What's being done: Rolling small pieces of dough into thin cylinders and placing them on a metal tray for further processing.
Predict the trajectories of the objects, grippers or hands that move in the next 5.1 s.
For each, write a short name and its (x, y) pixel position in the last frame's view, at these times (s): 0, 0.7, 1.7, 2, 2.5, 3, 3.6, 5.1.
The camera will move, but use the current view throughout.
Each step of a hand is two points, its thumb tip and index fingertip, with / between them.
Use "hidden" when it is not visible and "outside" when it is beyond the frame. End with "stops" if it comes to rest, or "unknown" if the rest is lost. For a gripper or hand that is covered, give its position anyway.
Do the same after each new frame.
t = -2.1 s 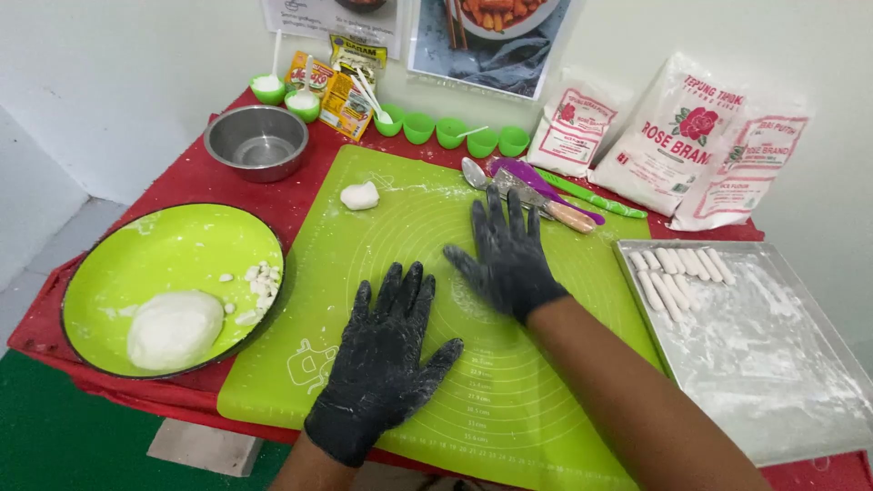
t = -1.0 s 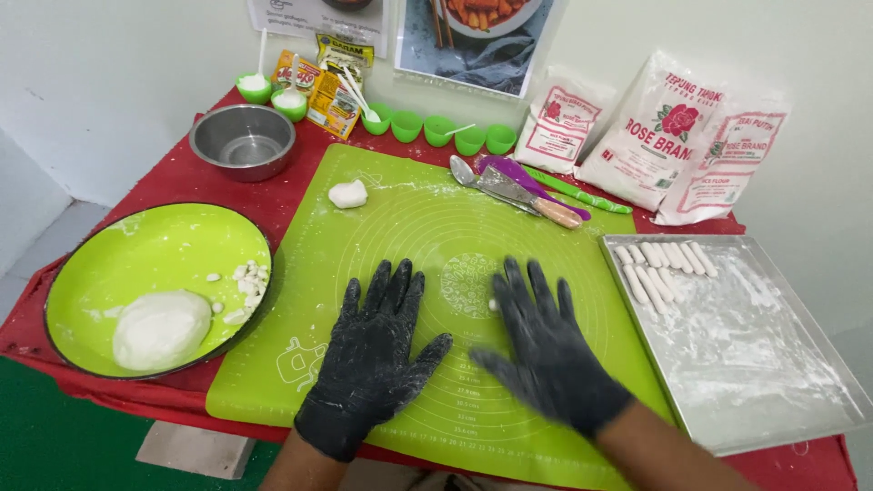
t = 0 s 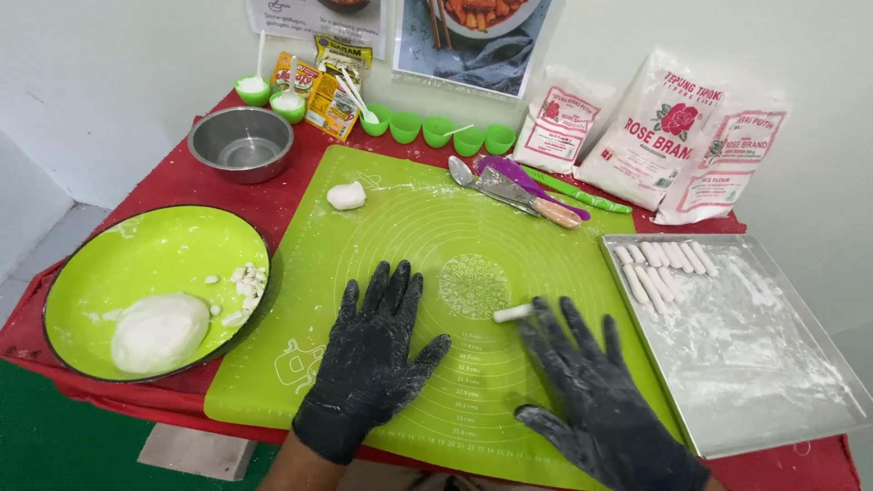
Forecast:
thin white dough cylinder: hidden hidden (497, 281) (496, 270) (522, 310) (501, 278) (493, 281) (656, 258)
right hand: (517, 411)/(523, 323) (463, 258)/(482, 200) (481, 297)/(494, 234) (477, 282)/(495, 220) (552, 392)/(560, 309) (485, 287)/(498, 227) (503, 295)/(484, 276) (659, 247)/(641, 227)

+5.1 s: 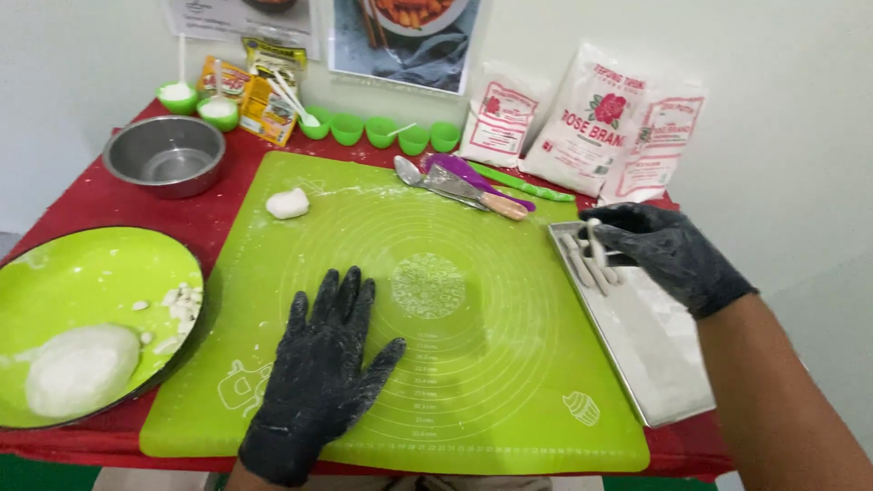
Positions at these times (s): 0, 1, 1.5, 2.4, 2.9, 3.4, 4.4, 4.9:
thin white dough cylinder: (596, 243) (620, 258) (617, 260) hidden hidden hidden (629, 269) (628, 268)
right hand: (598, 232)/(581, 214) (621, 253)/(627, 252) (617, 254)/(629, 249) (624, 255)/(635, 250) (626, 250)/(633, 249) (625, 251)/(634, 250) (618, 257)/(638, 253) (619, 253)/(640, 257)

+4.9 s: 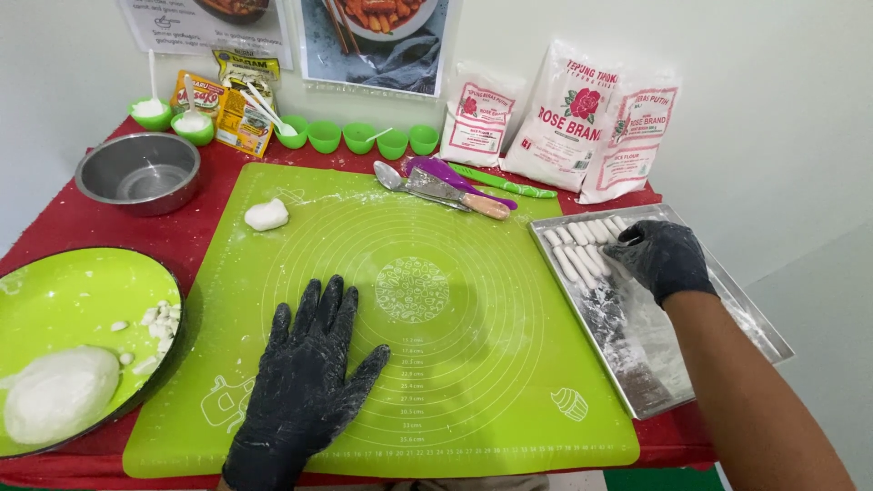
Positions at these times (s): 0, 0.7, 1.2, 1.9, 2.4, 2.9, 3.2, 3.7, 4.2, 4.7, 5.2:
small white dough lump: (266, 215) (266, 215) (266, 215) (266, 215) (266, 215) (266, 215) (259, 198) (340, 265) (363, 255) (391, 224) (392, 225)
left hand: (382, 353)/(353, 290) (383, 353)/(355, 290) (382, 353)/(353, 289) (381, 353)/(353, 290) (392, 355)/(360, 289) (386, 348)/(350, 286) (383, 345)/(346, 282) (364, 315)/(346, 283) (372, 158)/(368, 159) (384, 211)/(386, 230) (390, 193)/(389, 212)
right hand: (605, 245)/(626, 249) (631, 265)/(625, 243) (634, 254)/(632, 242) (644, 269)/(634, 258) (483, 288)/(466, 264) (282, 231)/(263, 194) (267, 199)/(267, 176) (361, 231)/(353, 217) (359, 263)/(356, 233) (394, 221)/(397, 199) (391, 226)/(395, 204)

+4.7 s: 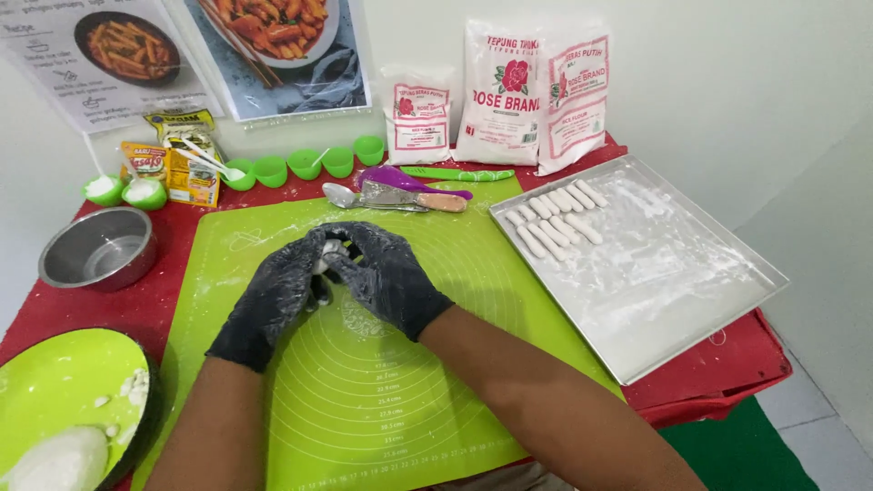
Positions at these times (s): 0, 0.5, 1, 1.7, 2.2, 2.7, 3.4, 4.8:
small white dough lump: (329, 254) (325, 255) (326, 252) (322, 263) (326, 249) (321, 257) (325, 255) (217, 248)
left hand: (325, 241)/(334, 258) (323, 222)/(331, 240) (317, 227)/(324, 249) (321, 272)/(307, 228) (302, 222)/(320, 249) (312, 224)/(332, 253) (327, 262)/(318, 219) (240, 231)/(206, 201)
right hand: (329, 250)/(329, 228) (323, 257)/(323, 234) (327, 251)/(329, 232) (329, 273)/(323, 244) (319, 258)/(317, 222) (314, 266)/(313, 235) (319, 254)/(318, 239) (330, 229)/(326, 221)

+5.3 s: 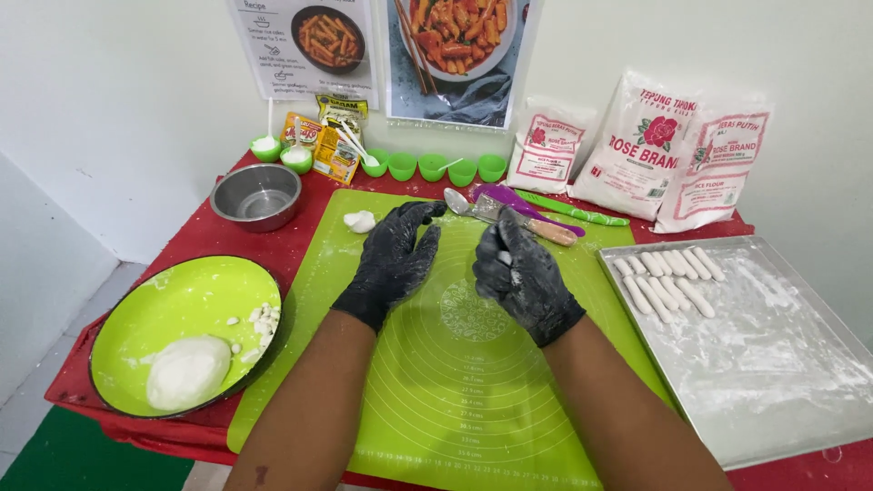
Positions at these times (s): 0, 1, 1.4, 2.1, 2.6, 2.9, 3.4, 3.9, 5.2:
tiny white dough piece: (503, 256) (471, 231) (448, 254) (464, 250) (463, 249) (463, 248) hidden hidden (465, 238)
left hand: (435, 229)/(447, 208) (450, 240)/(461, 230) (462, 252)/(464, 236) (465, 236)/(472, 233) (460, 241)/(470, 241) (464, 242)/(470, 229) (465, 236)/(464, 234) (458, 242)/(459, 232) (464, 244)/(456, 219)
right hand: (502, 211)/(503, 259) (465, 237)/(466, 195) (441, 266)/(431, 225) (441, 266)/(456, 228) (452, 259)/(455, 234) (450, 263)/(462, 223) (448, 264)/(455, 226) (463, 254)/(462, 227) (467, 242)/(465, 217)

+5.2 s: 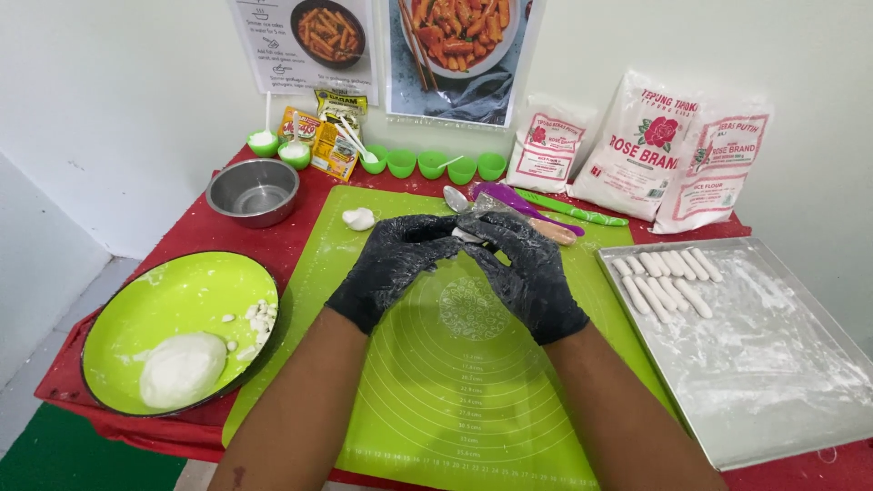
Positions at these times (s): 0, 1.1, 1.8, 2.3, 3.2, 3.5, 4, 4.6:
tiny white dough piece: (465, 236) (487, 235) (487, 233) (494, 227) hidden hidden (468, 242) hidden
left hand: (464, 242)/(456, 217) (449, 224)/(449, 217) (364, 214)/(364, 204) (373, 209)/(367, 179) (481, 240)/(484, 238) (466, 235)/(473, 239) (476, 248)/(474, 236) (466, 236)/(468, 229)
right hand: (467, 240)/(466, 215) (473, 230)/(472, 220) (472, 226)/(472, 211) (481, 230)/(481, 207) (449, 260)/(446, 209) (455, 249)/(447, 216) (468, 243)/(469, 209) (461, 248)/(458, 222)

